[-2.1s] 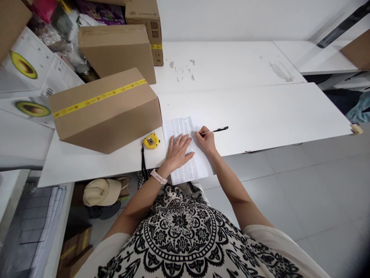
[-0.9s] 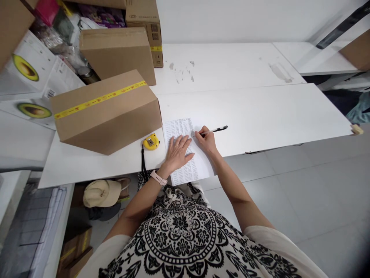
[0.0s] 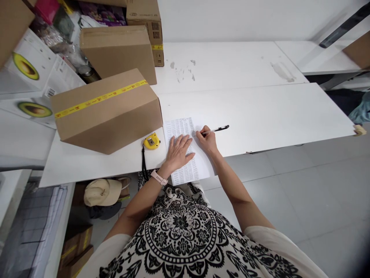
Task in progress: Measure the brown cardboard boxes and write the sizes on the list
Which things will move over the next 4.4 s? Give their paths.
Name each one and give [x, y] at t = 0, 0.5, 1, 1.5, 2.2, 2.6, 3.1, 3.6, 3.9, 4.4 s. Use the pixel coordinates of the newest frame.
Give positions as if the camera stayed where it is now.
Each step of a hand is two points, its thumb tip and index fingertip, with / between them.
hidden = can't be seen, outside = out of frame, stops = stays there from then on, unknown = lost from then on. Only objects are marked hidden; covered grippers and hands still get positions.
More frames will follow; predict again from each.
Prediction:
black-capped pen: [214, 130] [214, 130] [215, 132] [215, 131] [214, 131] [216, 131] [193, 145] [189, 181] stops
yellow tape measure: [151, 142] [151, 142] [151, 142] [151, 142] [151, 142] [151, 142] [151, 142] [152, 143] [109, 166] [56, 174]
brown cardboard box with yellow tape: [108, 111] [108, 111] [108, 111] [108, 111] [108, 111] [108, 111] [108, 111] [108, 111] [108, 111] [112, 121]
right hand: [196, 132]/[202, 136] [197, 132]/[202, 136] [197, 132]/[202, 136] [197, 132]/[203, 136] [198, 132]/[203, 136] [199, 130]/[203, 135] [203, 132]/[194, 125] [185, 132]/[180, 124] [173, 130]/[167, 115] [162, 123]/[161, 106]

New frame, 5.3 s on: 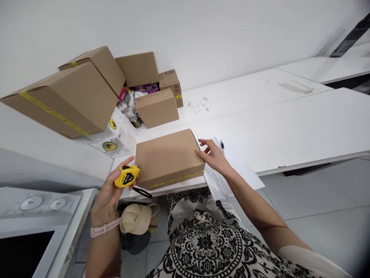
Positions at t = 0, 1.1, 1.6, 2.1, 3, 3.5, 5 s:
yellow tape measure: [127, 176] [123, 163] [122, 162] [122, 162] [123, 162] [121, 163] [172, 205]
left hand: [124, 170]/[134, 158] [124, 161]/[128, 157] [122, 159]/[127, 157] [121, 159]/[127, 159] [122, 159]/[126, 159] [121, 162]/[125, 161] [167, 194]/[171, 177]
right hand: [197, 150]/[197, 142] [198, 138]/[205, 145] [191, 140]/[197, 144] [190, 142]/[196, 146] [190, 142]/[196, 148] [190, 140]/[198, 147] [161, 136]/[168, 136]

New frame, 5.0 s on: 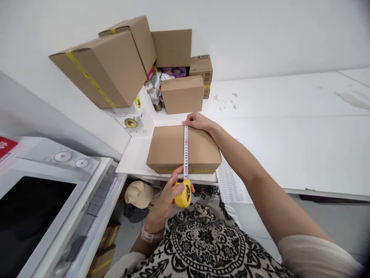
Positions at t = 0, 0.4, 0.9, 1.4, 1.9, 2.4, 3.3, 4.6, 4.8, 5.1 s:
yellow tape measure: [183, 193] [183, 191] [183, 192] [138, 182] [134, 164] [183, 204] [193, 198] [191, 193] stops
left hand: [183, 182]/[187, 167] [183, 180]/[186, 168] [187, 189]/[186, 179] [137, 181]/[132, 174] [123, 166]/[130, 153] [182, 193]/[185, 188] [193, 185]/[195, 182] [190, 181]/[193, 173] stops
right hand: [183, 123]/[190, 124] [183, 123]/[190, 125] [180, 113]/[191, 116] [224, 158]/[217, 149] [224, 148]/[223, 137] [219, 129]/[209, 123] [192, 131]/[185, 130] stops

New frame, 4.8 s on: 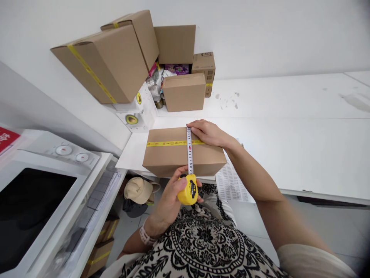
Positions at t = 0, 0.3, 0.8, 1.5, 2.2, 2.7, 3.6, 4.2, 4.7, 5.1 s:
black-capped pen: [238, 159] [238, 159] [238, 159] [244, 157] [278, 153] [274, 140] [269, 140] [265, 140] stops
yellow tape measure: [188, 189] [187, 188] [208, 202] [195, 161] [186, 142] [191, 139] stops
white paper list: [237, 175] [237, 175] [237, 175] [237, 175] [237, 175] [236, 158] stops
left hand: [187, 177]/[191, 171] [188, 177]/[191, 173] [215, 221]/[214, 182] [202, 167]/[197, 150] [207, 142]/[205, 132] [237, 155]/[234, 138] [231, 148]/[238, 148] stops
right hand: [192, 129]/[184, 128] [193, 128]/[185, 127] [253, 169]/[258, 163] [241, 153]/[243, 151] [266, 144]/[262, 149] [253, 138]/[251, 146] [246, 141]/[252, 145] stops

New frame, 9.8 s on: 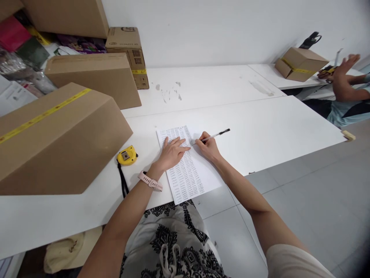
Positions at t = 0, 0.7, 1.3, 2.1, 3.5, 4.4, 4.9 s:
black-capped pen: [213, 136] [213, 136] [196, 149] [184, 159] stops
yellow tape measure: [127, 156] [127, 156] [127, 156] [130, 157] [3, 246] outside outside
left hand: [182, 150]/[190, 149] [182, 151]/[190, 149] [182, 151]/[190, 150] [135, 162]/[134, 153] unknown
right hand: [196, 141]/[202, 143] [196, 141]/[202, 143] [199, 141]/[191, 138] [183, 140]/[180, 133] [64, 203]/[89, 198] [155, 111]/[160, 123] [144, 131]/[157, 136]

